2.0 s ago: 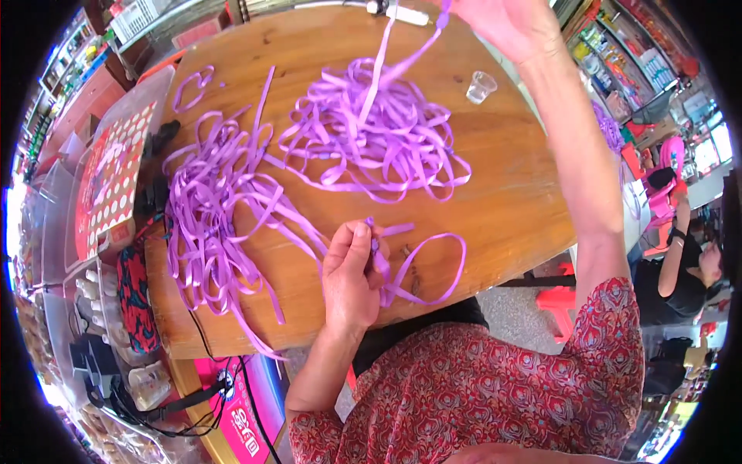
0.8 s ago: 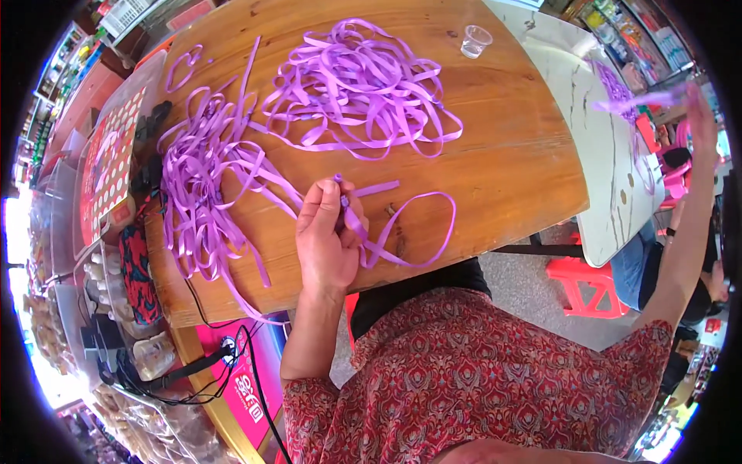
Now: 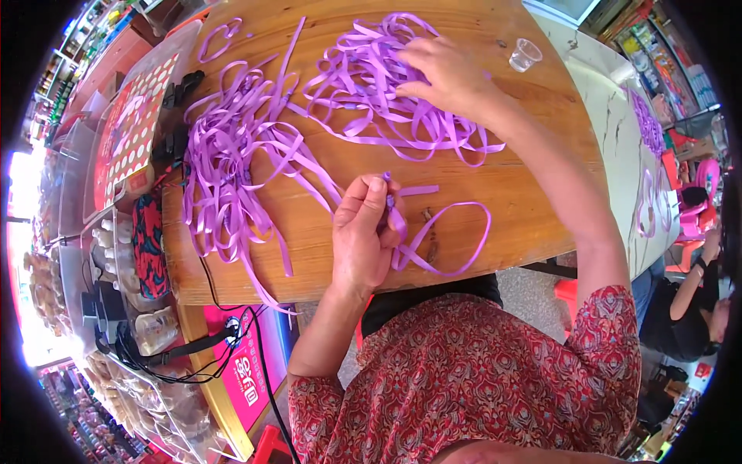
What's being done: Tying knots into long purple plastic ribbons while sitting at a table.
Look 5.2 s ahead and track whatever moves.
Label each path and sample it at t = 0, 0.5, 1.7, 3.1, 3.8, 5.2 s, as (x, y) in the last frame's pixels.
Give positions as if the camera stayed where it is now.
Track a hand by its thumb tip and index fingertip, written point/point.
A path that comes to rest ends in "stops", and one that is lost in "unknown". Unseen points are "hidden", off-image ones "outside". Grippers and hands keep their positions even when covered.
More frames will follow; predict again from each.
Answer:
purple ribbon with clasp ends: (403, 234) (401, 234) (403, 236) (397, 238) (389, 234) (491, 211)
small bunch of purple ribbon loops: hidden (483, 15) (551, 19) (665, 202) hidden hidden
large bundle of purple ribbon loops: (388, 84) (388, 84) (388, 84) (395, 102) (683, 214) (648, 200)
left hand: (374, 180)/(391, 188) (374, 184)/(392, 194) (369, 184)/(386, 191) (366, 184)/(381, 190) (354, 167)/(370, 173) (478, 158)/(489, 173)
right hand: (406, 86)/(406, 59) outside unknown

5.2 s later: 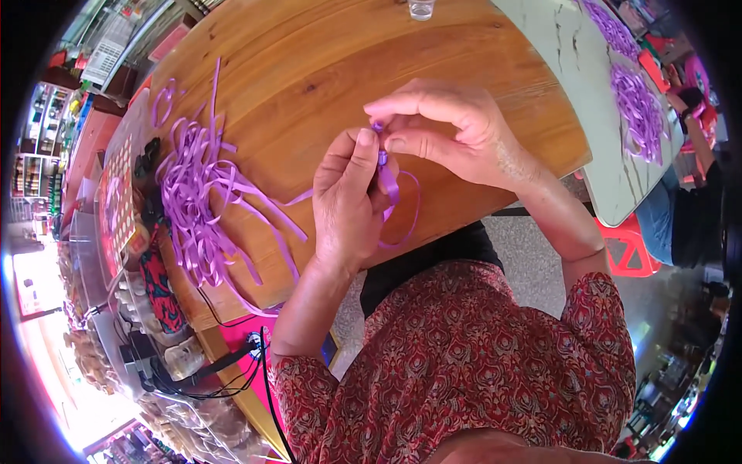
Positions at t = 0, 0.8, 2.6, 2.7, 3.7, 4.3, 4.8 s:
purple ribbon with clasp ends: (388, 180) (360, 174) (379, 173) stops
left hand: (359, 132)/(380, 141) (320, 135)/(336, 134) (343, 136)/(359, 133) (345, 136)/(360, 133) (354, 148)/(358, 137) (360, 151)/(366, 144) (362, 154)/(371, 147)
right hand: (395, 142)/(376, 111) (367, 162)/(362, 130) (374, 139)/(366, 126) (374, 136)/(366, 125) (385, 139)/(374, 123) (384, 142)/(373, 133) (389, 148)/(380, 135)

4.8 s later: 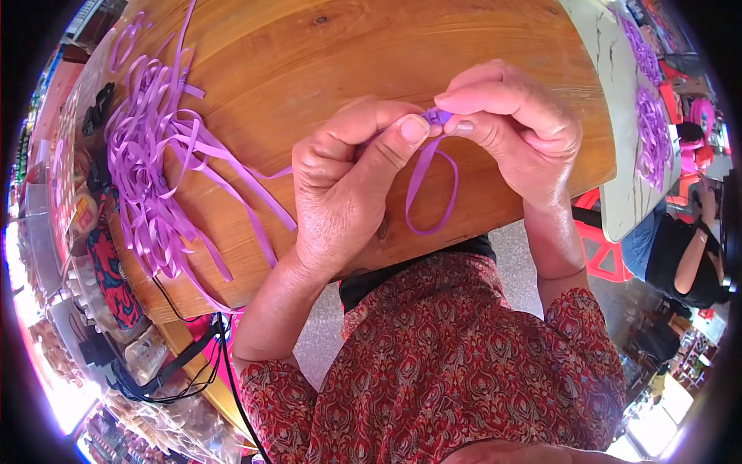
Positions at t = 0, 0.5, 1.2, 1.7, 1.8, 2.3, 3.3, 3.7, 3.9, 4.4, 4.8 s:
purple ribbon with clasp ends: (423, 160) (427, 159) (428, 153) (432, 154) (432, 154) (430, 162) (427, 157) (431, 155) (433, 151) (435, 151) (442, 154)
left hand: (410, 126)/(427, 118) (410, 126)/(427, 122) (417, 131)/(418, 111) (416, 129)/(415, 113) (413, 126)/(412, 113) (418, 138)/(412, 131) (402, 128)/(401, 107) (408, 135)/(408, 108) (403, 124)/(403, 99) (405, 126)/(401, 104) (397, 119)/(394, 99)
right hand: (446, 124)/(444, 104) (453, 121)/(448, 98) (451, 106)/(438, 89) (448, 117)/(432, 102) (449, 118)/(433, 103) (448, 123)/(439, 120) (436, 121)/(425, 96) (439, 122)/(429, 102) (445, 113)/(435, 93) (441, 118)/(430, 97) (451, 110)/(441, 82)

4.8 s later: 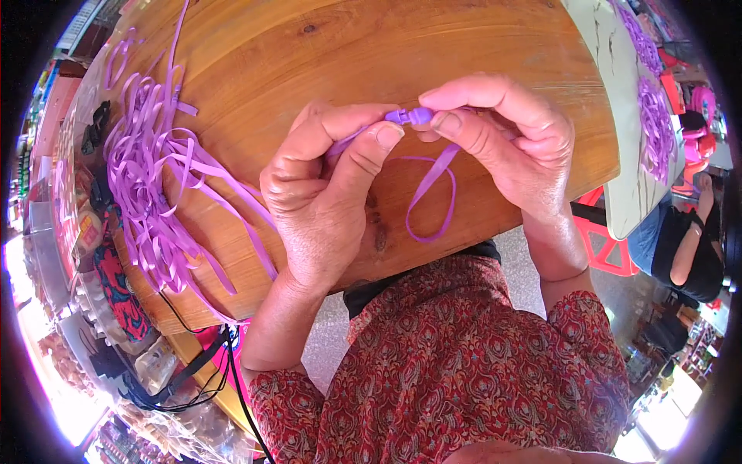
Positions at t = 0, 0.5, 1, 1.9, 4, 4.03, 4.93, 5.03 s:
purple ribbon with clasp ends: (436, 168) (494, 145) (466, 126) (470, 129) (444, 141) (444, 141) (437, 146) (437, 148)
left hand: (389, 133)/(385, 114) (393, 83)/(390, 70) (403, 59)/(402, 55) (394, 67)/(387, 59) (382, 85)/(376, 62) (382, 86)/(376, 63) (390, 96)/(388, 82) (388, 98)/(386, 84)
right hand: (444, 122)/(432, 94) outside outside outside (428, 62)/(415, 31) (428, 62)/(416, 31) (436, 78)/(428, 55) (434, 79)/(426, 54)

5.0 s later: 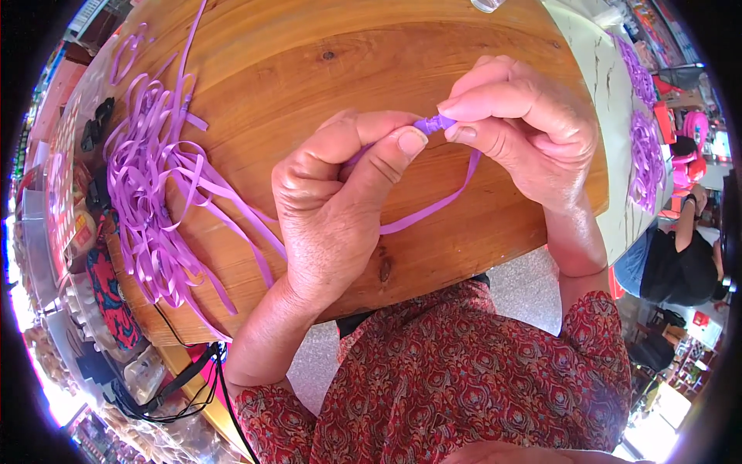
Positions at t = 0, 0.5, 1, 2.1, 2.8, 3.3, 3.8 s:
left hand: (410, 143)/(411, 130) (411, 149)/(416, 133) (405, 133)/(404, 110) (414, 141)/(418, 131) (418, 151)/(427, 143) (385, 119)/(398, 109) (394, 132)/(407, 112)
right hand: (454, 128)/(453, 107) (451, 152)/(456, 127) (451, 143)/(453, 118) (447, 124)/(448, 105) (445, 145)/(445, 124) (464, 85)/(442, 64) (462, 169)/(452, 130)

